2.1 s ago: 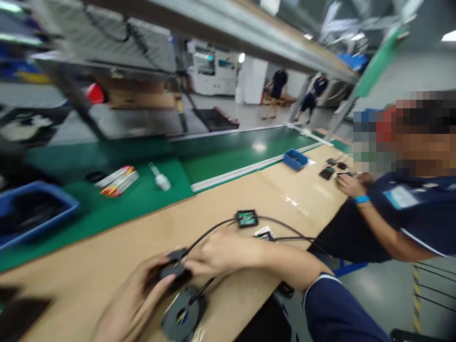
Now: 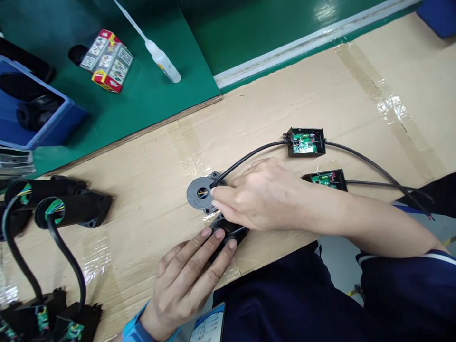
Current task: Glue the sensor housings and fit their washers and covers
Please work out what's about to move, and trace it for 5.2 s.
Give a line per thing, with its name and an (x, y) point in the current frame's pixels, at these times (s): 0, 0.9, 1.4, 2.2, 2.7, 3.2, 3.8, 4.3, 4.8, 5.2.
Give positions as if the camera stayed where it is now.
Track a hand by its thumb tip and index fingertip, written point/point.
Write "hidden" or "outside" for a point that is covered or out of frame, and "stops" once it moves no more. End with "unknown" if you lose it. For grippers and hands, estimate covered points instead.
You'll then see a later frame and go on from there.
black capped sensor housing with cable and circuit box: (203, 193) (196, 208) (183, 219) (181, 215) (190, 212) (180, 203) (172, 237) (179, 233) (191, 188) (187, 190)
black capped sensor housing with cable and circuit box: (227, 235) (230, 236) (225, 232) (218, 229) (216, 238) (216, 244) (216, 244) (216, 244) (216, 240) (203, 241)
left hand: (219, 250)/(229, 245) (224, 256)/(234, 236) (231, 255)/(233, 242) (229, 251)/(233, 241) (237, 275)/(231, 247) (216, 205)/(205, 193) (161, 234)/(174, 165) (159, 222)/(185, 161) (210, 200)/(194, 160) (206, 201)/(182, 155)
right hand: (216, 200)/(226, 199) (213, 204)/(228, 199) (219, 201)/(220, 200) (218, 201)/(226, 201) (219, 199)/(225, 197) (216, 205)/(217, 197) (213, 238)/(182, 208) (197, 244)/(187, 209) (241, 260)/(219, 245) (215, 258)/(213, 238)

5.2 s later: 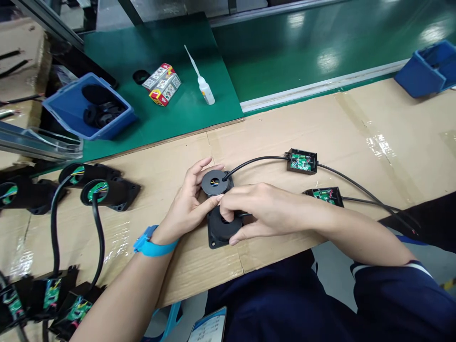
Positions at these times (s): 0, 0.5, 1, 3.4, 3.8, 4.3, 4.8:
black capped sensor housing with cable and circuit box: (215, 184) (219, 184) (242, 125) stops
black capped sensor housing with cable and circuit box: (224, 225) (221, 217) (241, 150) stops
black sensor housing with green board, yellow wires and cabled box: (110, 194) (110, 194) (110, 194) (192, 221) (183, 229) stops
black sensor housing with green board and cabled box: (88, 175) (88, 175) (88, 175) (205, 184) (210, 182) (204, 184) (198, 187)
left hand: (225, 197)/(211, 158) (232, 236)/(195, 179) (251, 169)/(235, 128) (197, 231)/(190, 186) (205, 200)/(211, 161) (199, 203)/(195, 176) (203, 204)/(199, 192)
right hand: (232, 242)/(234, 223) (239, 221)/(229, 181) (258, 151)/(258, 121) (364, 209)/(355, 205) (353, 190)/(343, 198) (238, 175)/(231, 161) (229, 165)/(222, 163)

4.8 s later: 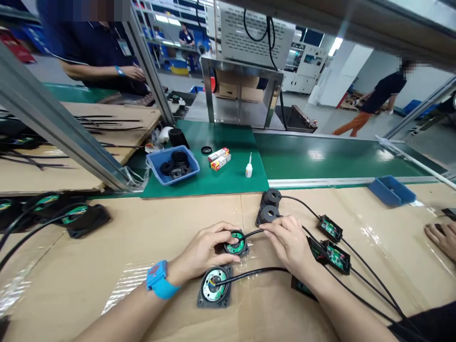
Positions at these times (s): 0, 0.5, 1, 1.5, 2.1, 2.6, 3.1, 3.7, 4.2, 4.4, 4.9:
black sensor housing with green board, yellow wires and cabled box: (214, 286) (214, 286) (214, 286) (214, 286) (214, 286) (214, 286) (214, 286) (230, 303) (238, 294) (233, 297) (238, 316)
white glue bottle with long nozzle: (249, 169) (249, 169) (248, 169) (247, 168) (278, 187) (287, 237) (287, 249) (292, 258) (309, 235) (305, 246) (292, 275)
dark slotted ring cover: hidden hidden hidden hidden hidden (177, 232) (170, 268) (168, 272) stops
dark slotted ring cover: hidden hidden hidden hidden hidden (181, 219) (175, 238) stops
left hand: (241, 261)/(236, 248) (175, 169)/(174, 169) (184, 169)/(181, 161) (183, 176)/(183, 169) (186, 177)/(185, 170) (169, 232)/(176, 229) (170, 306)/(177, 269) (237, 311)/(231, 279) (241, 305)/(250, 304) (240, 310)/(243, 309) (243, 326)/(232, 332)
right hand: (268, 229)/(261, 227) (273, 203)/(269, 196) (250, 172)/(252, 169) (242, 170)/(244, 168) (273, 186)/(269, 189) (287, 244)/(279, 236) (286, 247)/(277, 239) (296, 251)/(282, 252) (314, 226)/(308, 227) (312, 230)/(301, 243) (277, 281)/(283, 282)

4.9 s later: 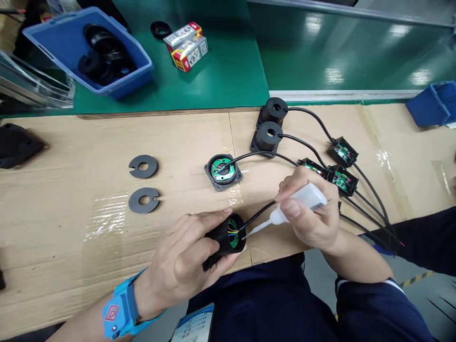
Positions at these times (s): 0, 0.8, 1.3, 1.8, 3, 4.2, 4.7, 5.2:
black sensor housing with green board, yellow wires and cabled box: (227, 237) (226, 235) (226, 235) (225, 234) (232, 232) (237, 229) stops
white glue bottle with long nozzle: (301, 202) (292, 211) (291, 212) (290, 213) (302, 190) (285, 188) (294, 174) (303, 168)
left hand: (234, 243)/(217, 253) (234, 241)/(218, 253) (234, 242)/(218, 252) (232, 241)/(219, 252) (236, 248)/(226, 218) (239, 248)/(230, 216) (232, 230)/(216, 251) (208, 214)/(194, 225)
right hand: (274, 209)/(282, 209) (258, 224)/(280, 220) (255, 227)/(279, 223) (253, 227)/(277, 222) (287, 187)/(286, 197) (263, 187)/(277, 198) (291, 153)/(286, 178) (309, 140)/(296, 171)

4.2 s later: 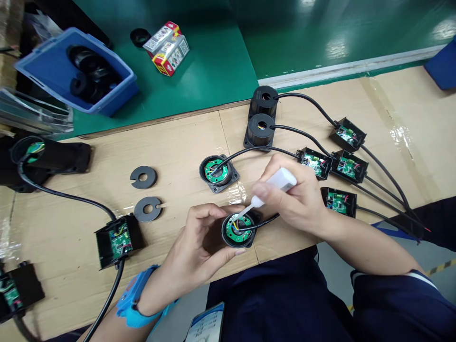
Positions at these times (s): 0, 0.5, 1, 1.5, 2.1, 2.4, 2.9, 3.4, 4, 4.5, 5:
black sensor housing with green board and cabled box: (218, 172) (218, 172) (218, 172) (218, 172) (217, 172) (213, 195) (212, 202) (213, 204) (213, 205) (214, 204) (223, 195)
white glue bottle with long nozzle: (274, 186) (282, 170) (291, 162) (286, 161) (283, 155) (295, 152) (284, 173) (278, 178) (279, 174) (271, 190) (288, 146)
left hand: (240, 249)/(225, 218) (229, 232)/(215, 255) (200, 219)/(190, 231) (206, 220)/(202, 240) (232, 183)/(211, 161) (225, 199)/(213, 173) (220, 205)/(221, 171) (222, 206)/(220, 173) (228, 208)/(223, 176) (227, 208)/(223, 176) (233, 206)/(224, 175)
right hand: (249, 188)/(268, 196) (277, 147)/(279, 173) (293, 130)/(289, 164) (308, 115)/(288, 155) (308, 110)/(290, 151) (305, 125)/(296, 156) (256, 184)/(269, 180) (248, 191)/(266, 181) (251, 187)/(269, 179) (240, 206)/(254, 187) (282, 145)/(278, 157)

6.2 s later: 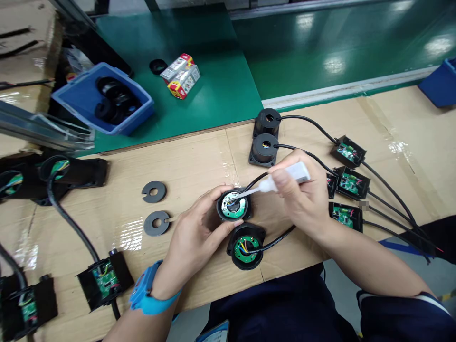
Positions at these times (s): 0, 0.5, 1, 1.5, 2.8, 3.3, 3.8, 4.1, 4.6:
white glue bottle with long nozzle: (286, 177) (281, 113) (218, 91) (214, 95) stops
dark slotted ring cover: (157, 223) (153, 224) (142, 222) (229, 249) (250, 252) (254, 251) (246, 250) stops
left hand: (243, 218)/(234, 187) (141, 236)/(148, 228) (151, 233)/(151, 225) (245, 264)/(224, 265) (261, 279)/(259, 239) (244, 275)/(261, 253) (259, 282)/(256, 242) (269, 306)/(254, 240) (221, 247)/(213, 219)
right hand: (272, 173)/(276, 180) (276, 102)/(273, 98) (205, 88)/(209, 87) (272, 234)/(271, 224) (273, 246)/(276, 244) (263, 304)/(266, 282) (256, 284)/(259, 273) (258, 280)/(258, 273) (258, 280)/(256, 272)

